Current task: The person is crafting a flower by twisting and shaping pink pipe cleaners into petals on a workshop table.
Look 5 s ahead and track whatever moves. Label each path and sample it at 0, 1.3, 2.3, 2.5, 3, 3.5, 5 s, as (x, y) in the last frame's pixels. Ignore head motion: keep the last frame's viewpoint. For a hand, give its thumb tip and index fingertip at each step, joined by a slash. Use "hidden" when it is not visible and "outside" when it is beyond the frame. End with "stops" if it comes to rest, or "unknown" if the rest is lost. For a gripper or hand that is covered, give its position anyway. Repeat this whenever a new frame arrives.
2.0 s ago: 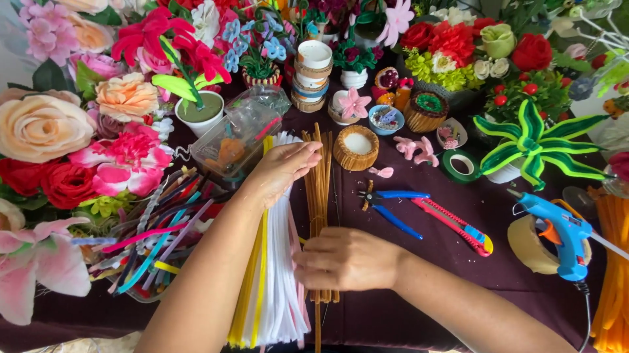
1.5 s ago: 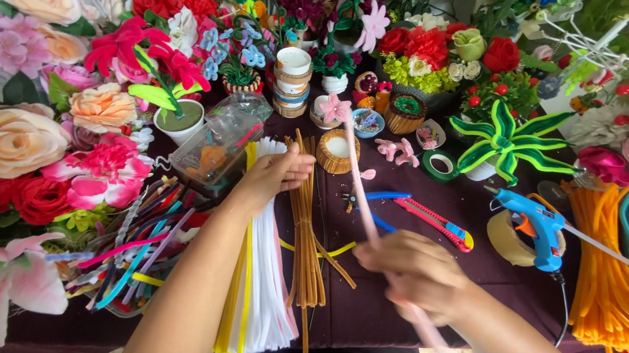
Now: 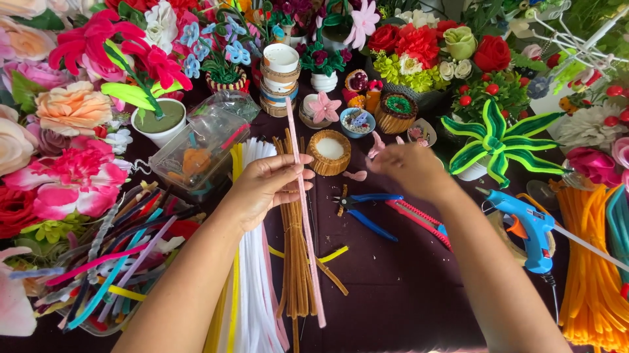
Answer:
pink pipe cleaner: (306, 216) (298, 136) (312, 131) (305, 130) (300, 129) (305, 131) (348, 195)
left hand: (301, 168)/(308, 158) (305, 140)/(308, 126) (329, 156)/(331, 142) (323, 153)/(325, 140) (321, 151)/(321, 138) (324, 153)/(325, 141) (354, 195)/(359, 185)
right hand: (372, 167)/(372, 163) (329, 195)/(333, 200) (336, 188)/(335, 194) (339, 187)/(339, 178) (336, 191)/(324, 188) (336, 191)/(326, 194) (364, 176)/(363, 174)

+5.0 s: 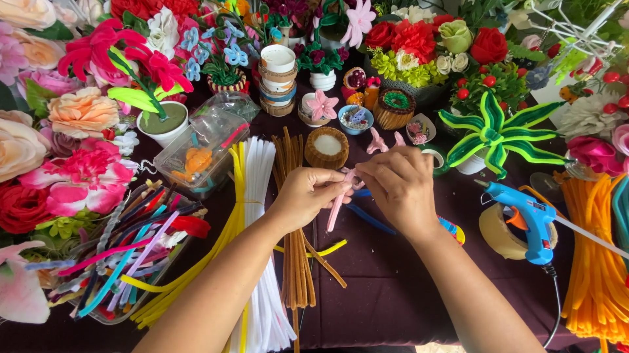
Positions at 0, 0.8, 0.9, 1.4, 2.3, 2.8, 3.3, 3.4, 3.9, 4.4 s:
pink pipe cleaner: (344, 188) (343, 184) (343, 188) (335, 159) (335, 155) (324, 149) (314, 148) stops
left hand: (350, 188)/(355, 179) (347, 184)/(350, 175) (347, 189)/(353, 184) (340, 167)/(345, 162) (346, 172)/(346, 164) (336, 158)/(340, 151) (313, 144)/(318, 139) (312, 144)/(317, 139) (321, 149)/(323, 142) (319, 149)/(323, 142)
right hand: (359, 169)/(358, 168) (352, 178)/(347, 171) (357, 173)/(349, 172) (349, 179)/(351, 170) (335, 179)/(333, 181) (331, 181)/(333, 178) (346, 182)/(339, 185) stops

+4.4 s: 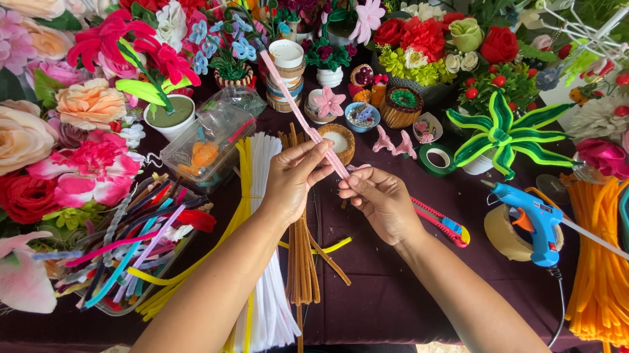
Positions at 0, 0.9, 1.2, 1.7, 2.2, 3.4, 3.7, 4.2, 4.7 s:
pink pipe cleaner: (320, 142) (321, 143) (322, 144) (321, 144) (357, 182) (350, 189) (352, 187) (353, 190) (351, 216)
left hand: (326, 146)/(330, 139) (331, 148)/(333, 140) (329, 147)/(330, 139) (328, 146)/(331, 140) (359, 193)/(359, 183) (356, 178)/(361, 169) (358, 181)/(364, 168) (356, 191)/(366, 185) (363, 212)/(374, 218)
right hand: (351, 180)/(348, 181) (346, 185)/(334, 189) (346, 185)/(337, 191) (341, 187)/(334, 195) (372, 163)/(367, 151) (351, 175)/(354, 163) (353, 173)/(357, 162) (358, 173)/(359, 156) (367, 185)/(355, 186)

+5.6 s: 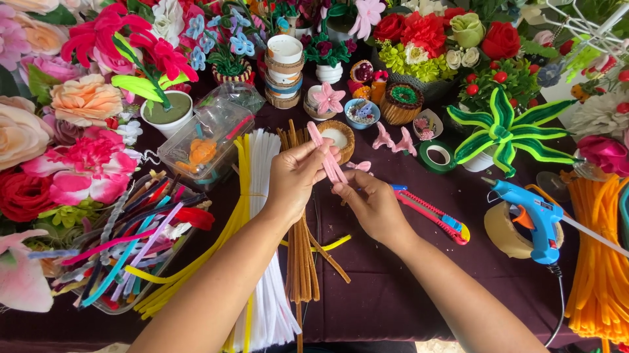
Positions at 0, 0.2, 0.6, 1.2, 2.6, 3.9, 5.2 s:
pink pipe cleaner: (327, 155) (329, 156) (324, 152) (329, 156) (356, 198) (327, 157) (339, 154)
blue-handled cutting pliers: (395, 188) (395, 188) (395, 188) (395, 188) (395, 188) (367, 177) (359, 182)
left hand: (327, 146)/(329, 134) (327, 145)/(329, 133) (322, 142)/(324, 130) (332, 147)/(336, 136) (366, 194)/(377, 191) (328, 150)/(332, 131) (335, 156)/(347, 146)
right hand: (335, 186)/(332, 188) (342, 175)/(335, 190) (344, 178)/(333, 187) (351, 172)/(334, 187) (370, 168)/(352, 164) (381, 178)/(356, 185) (376, 171)/(339, 193)

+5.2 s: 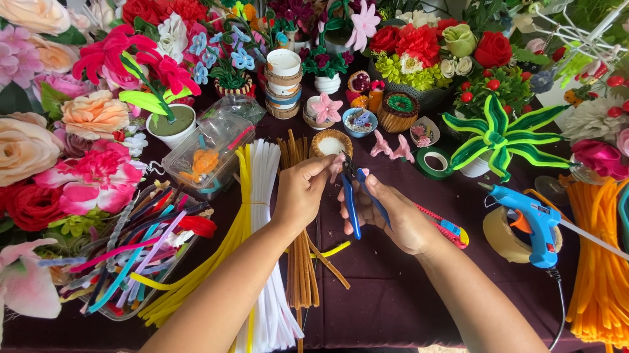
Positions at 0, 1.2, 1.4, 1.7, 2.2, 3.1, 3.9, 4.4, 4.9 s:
pink pipe cleaner: (336, 162) (308, 150) (312, 154) (316, 158) (318, 163) (311, 153) (333, 164) (334, 166) (367, 146)
blue-handled cutting pliers: (356, 188) (345, 191) (344, 192) (342, 196) (344, 198) (333, 218) (341, 221) stops
left hand: (332, 164)/(343, 154) (305, 143)/(306, 131) (310, 146)/(311, 134) (315, 151)/(316, 139) (320, 154)/(322, 144) (312, 148)/(312, 135) (336, 158)/(337, 143) (338, 161)/(338, 146) (350, 184)/(342, 158)
right hand: (371, 178)/(337, 200) (339, 204)/(343, 178) (338, 206)/(344, 177) (337, 208)/(344, 177) (339, 210)/(349, 183) (330, 240)/(337, 202) (340, 196)/(337, 198) (337, 185)/(335, 194) (370, 165)/(360, 172)

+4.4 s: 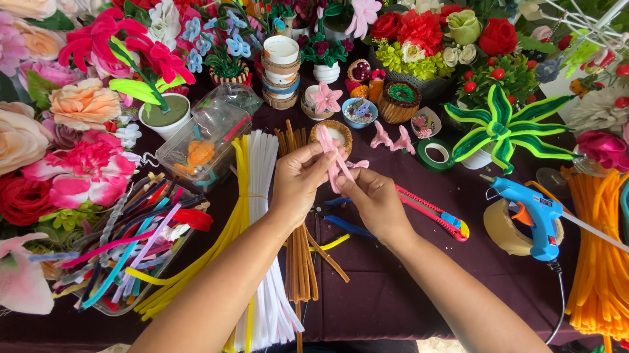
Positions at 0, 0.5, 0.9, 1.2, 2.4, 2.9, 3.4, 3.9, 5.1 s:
pink pipe cleaner: (333, 158) (367, 138) (337, 171) (341, 182) (342, 164) (325, 157) (341, 160) (338, 190) (349, 198)
short pink pipe cleaner piece: hidden (339, 189) (330, 209) (330, 209) (330, 209) (332, 208) (354, 189) (355, 172) (342, 206)
left hand: (337, 153)/(337, 138) (349, 176)/(341, 150) (339, 158)/(337, 145) (346, 168)/(347, 153) (345, 159)/(349, 155) (327, 151)/(325, 137) (340, 161)/(339, 149) (342, 170)/(341, 163) (353, 185)/(359, 178)
right hand: (336, 177)/(334, 187) (370, 156)/(360, 164) (348, 172)/(342, 168) (342, 186)/(341, 185) (342, 174)/(339, 186) (341, 200)/(342, 193) (349, 179)/(345, 184) (352, 173)/(347, 179) (363, 172)/(356, 178)

